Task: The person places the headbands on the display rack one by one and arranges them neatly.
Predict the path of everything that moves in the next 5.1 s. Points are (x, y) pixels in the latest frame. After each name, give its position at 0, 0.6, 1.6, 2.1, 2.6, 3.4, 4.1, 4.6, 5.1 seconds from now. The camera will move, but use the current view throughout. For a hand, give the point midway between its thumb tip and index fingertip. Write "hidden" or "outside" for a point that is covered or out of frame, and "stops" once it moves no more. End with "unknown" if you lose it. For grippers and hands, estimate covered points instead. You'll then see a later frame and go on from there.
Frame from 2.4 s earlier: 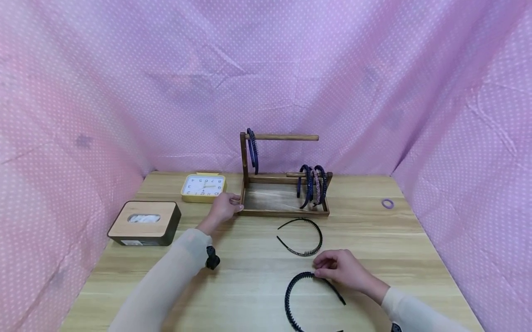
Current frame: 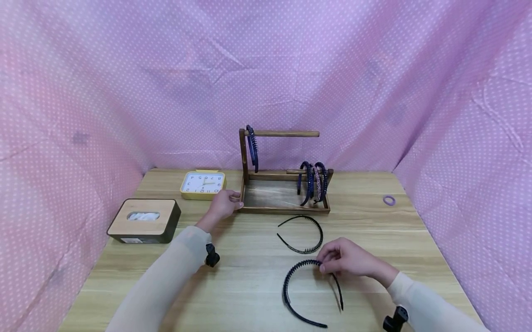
dark blue toothed headband: (312, 289) (304, 253) (313, 203) (329, 156) (333, 133) (286, 137) (265, 143) stops
right hand: (319, 271) (318, 252) (329, 218) (338, 174) (333, 149) (282, 149) (262, 154) stops

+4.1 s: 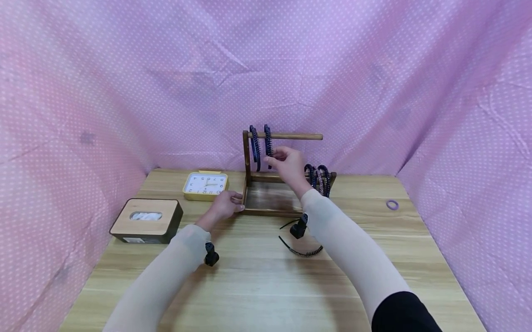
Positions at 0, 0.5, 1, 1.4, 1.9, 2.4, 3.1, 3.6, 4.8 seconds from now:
right hand: (265, 156) (263, 155) (263, 155) (270, 158) (307, 184) (322, 229) (322, 243) (320, 249) (311, 250)

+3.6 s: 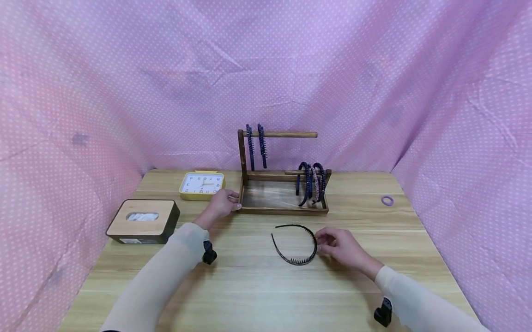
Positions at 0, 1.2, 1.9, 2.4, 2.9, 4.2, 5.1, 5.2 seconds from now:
black headband with pale beads: (295, 244) (292, 242) (295, 236) (295, 235) (299, 223) (337, 132) (298, 135) (293, 136)
right hand: (316, 246) (308, 247) (307, 250) (308, 246) (315, 236) (348, 138) (302, 136) (297, 137)

